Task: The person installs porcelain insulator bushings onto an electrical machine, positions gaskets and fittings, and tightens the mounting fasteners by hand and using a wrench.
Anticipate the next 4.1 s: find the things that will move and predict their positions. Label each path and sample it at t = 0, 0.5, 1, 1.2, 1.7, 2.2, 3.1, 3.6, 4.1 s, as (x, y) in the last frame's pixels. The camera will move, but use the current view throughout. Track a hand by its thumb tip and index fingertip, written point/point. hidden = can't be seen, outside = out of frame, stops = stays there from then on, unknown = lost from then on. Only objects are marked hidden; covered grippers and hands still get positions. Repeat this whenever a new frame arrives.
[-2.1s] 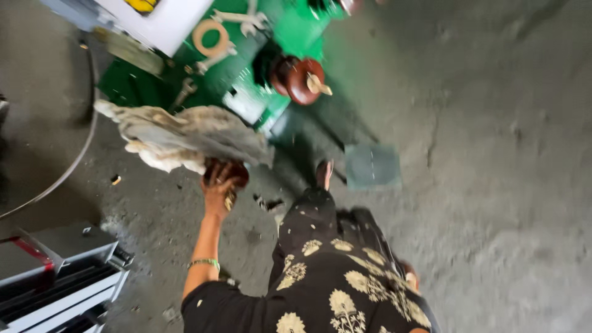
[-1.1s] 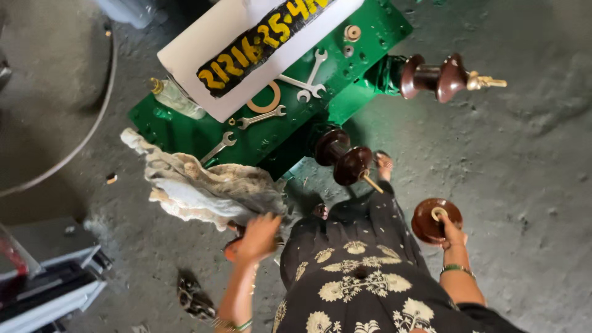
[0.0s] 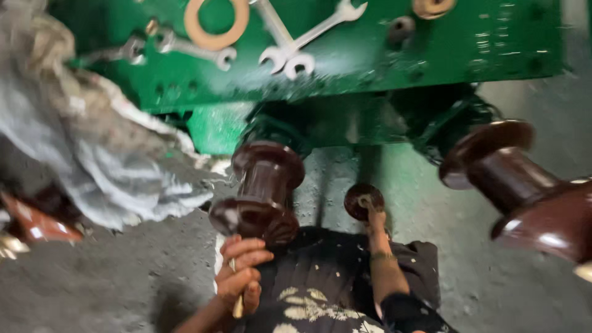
loose reddish-brown porcelain bushing: (364, 202) (365, 230) (356, 255) (364, 246) (359, 242) (410, 215) (383, 312) stops
steel double open-ended wrench: (278, 30) (278, 30) (278, 30) (278, 30) (278, 30) (278, 30) (278, 30) (284, 56) (363, 199)
left hand: (256, 274)/(257, 276) (267, 295)/(260, 296) (277, 292)/(266, 297) (270, 287)/(261, 290) (277, 277)/(266, 280) (285, 283)/(271, 284) (249, 297)/(241, 300) (269, 287)/(256, 295) (270, 277)/(265, 274)
right hand: (366, 192)/(371, 187) (372, 217)/(373, 214) (374, 231)/(386, 224) (380, 222)/(391, 214) (371, 223)/(371, 220) (424, 195)/(427, 192) (396, 223)/(411, 225) (300, 59)/(306, 35) (388, 173)/(383, 169)

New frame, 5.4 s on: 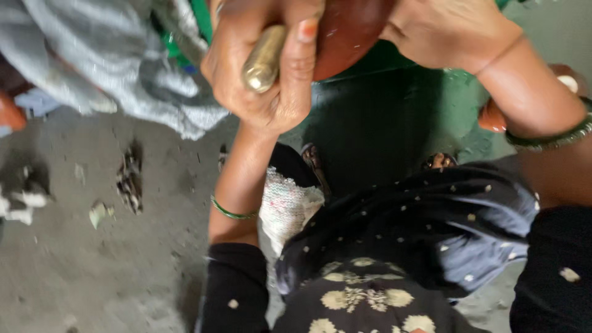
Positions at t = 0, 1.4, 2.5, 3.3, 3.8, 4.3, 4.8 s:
left hand: (304, 17)/(291, 14) (294, 24)/(277, 22) (301, 19)/(277, 6) (300, 33)/(298, 29) (314, 36)/(307, 31) (307, 27)/(282, 23) (362, 29)/(339, 19)
right hand: (378, 36)/(392, 34) (353, 61)/(357, 63) (382, 39)/(382, 38) (392, 104)/(399, 111) (389, 102)/(400, 111) (380, 111)/(390, 117) (385, 116)/(389, 108)

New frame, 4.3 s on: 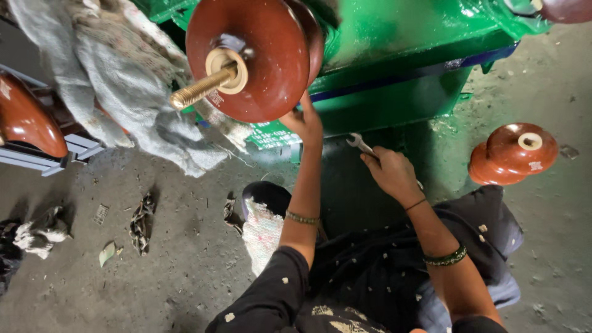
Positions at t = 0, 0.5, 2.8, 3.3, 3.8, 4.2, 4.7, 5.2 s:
left hand: (305, 89)/(286, 84) (348, 92)/(330, 85) unknown
right hand: (364, 157)/(373, 164) (368, 161)/(372, 156) (364, 170)/(360, 166) (365, 172)/(360, 165) (366, 168)/(371, 169) (366, 163)/(372, 164) (365, 166)/(375, 171) (364, 166)/(372, 172)

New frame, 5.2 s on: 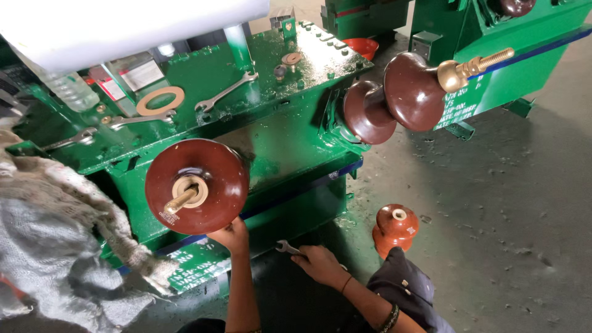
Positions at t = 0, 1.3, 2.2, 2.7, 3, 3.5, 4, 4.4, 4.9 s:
steel double open-ended wrench: (295, 252) (286, 253) (294, 261) (296, 261) (293, 261) (281, 278) (287, 265) (278, 240) (236, 242)
left hand: (228, 209)/(227, 208) (220, 211)/(214, 205) (239, 217)/(234, 212) (240, 210)/(236, 206) (238, 205)/(224, 203) (237, 215)/(228, 210) (238, 214)/(234, 207) (227, 223)/(229, 215) (209, 247)/(209, 240)
right hand: (293, 257)/(301, 260) (289, 263)/(295, 260) (293, 267)/(302, 267) (293, 268)/(303, 269) (291, 267)/(302, 268) (281, 284)/(292, 283) (289, 267)/(300, 276) (275, 239)/(268, 237) (240, 214)/(229, 213)

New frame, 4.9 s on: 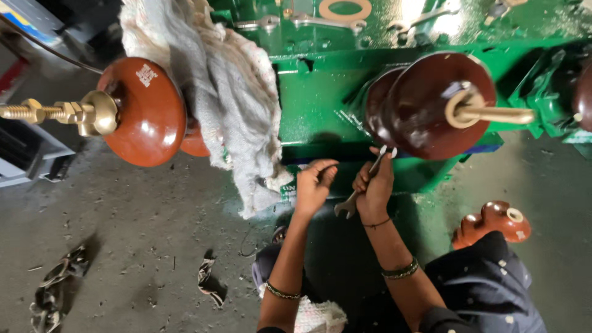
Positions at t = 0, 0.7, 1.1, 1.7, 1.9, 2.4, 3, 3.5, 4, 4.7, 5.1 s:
steel double open-ended wrench: (367, 178) (376, 191) (410, 210) (378, 206) (385, 205) (382, 209) (380, 210) (380, 206) (388, 206) (388, 198) (394, 206)
left hand: (336, 169)/(337, 163) (300, 163)/(304, 161) (361, 153)/(358, 144) (390, 146)/(379, 142) (385, 150)/(380, 144) (390, 146)/(386, 141) (387, 138)/(376, 139) (385, 150)/(380, 141) (382, 151)/(377, 146) (357, 153)/(350, 142) (369, 157)/(368, 141)
right hand: (389, 154)/(372, 148) (397, 142)/(393, 144) (402, 181)/(398, 187) (373, 204)/(375, 212) (377, 209)/(379, 217) (376, 213)/(375, 216) (374, 214)/(373, 212) (374, 208)/(376, 212) (381, 208)/(381, 210) (383, 200)/(381, 201) (389, 206)/(388, 212)

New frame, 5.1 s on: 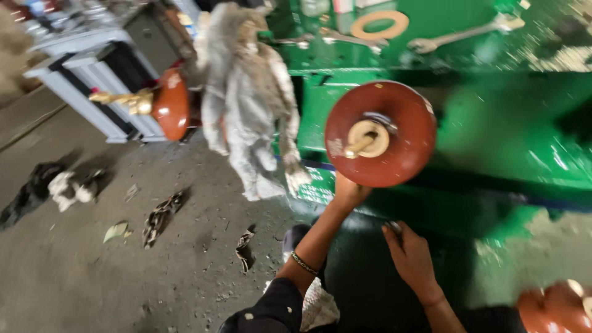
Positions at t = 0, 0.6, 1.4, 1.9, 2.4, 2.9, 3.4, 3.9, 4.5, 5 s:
steel double open-ended wrench: (395, 228) (388, 224) (396, 230) (393, 232) (388, 232) (387, 230) (390, 224) (392, 222) (413, 259) (422, 199)
left hand: (375, 171)/(375, 155) (370, 166)/(368, 151) (380, 166)/(381, 156) (382, 167)/(364, 146) (377, 163)/(361, 144) (368, 165)/(359, 150) (329, 173)/(330, 176) (307, 41)/(311, 20) (310, 84)/(314, 78) (331, 199)/(333, 191)
right hand: (386, 226)/(389, 233) (382, 226)/(388, 225) (386, 230)/(391, 234) (384, 233)/(390, 238) (379, 233)/(386, 237) (379, 231)/(385, 238) (380, 225)/(383, 226) (382, 222)/(388, 221) (419, 205)/(410, 210) (419, 163)/(411, 172)

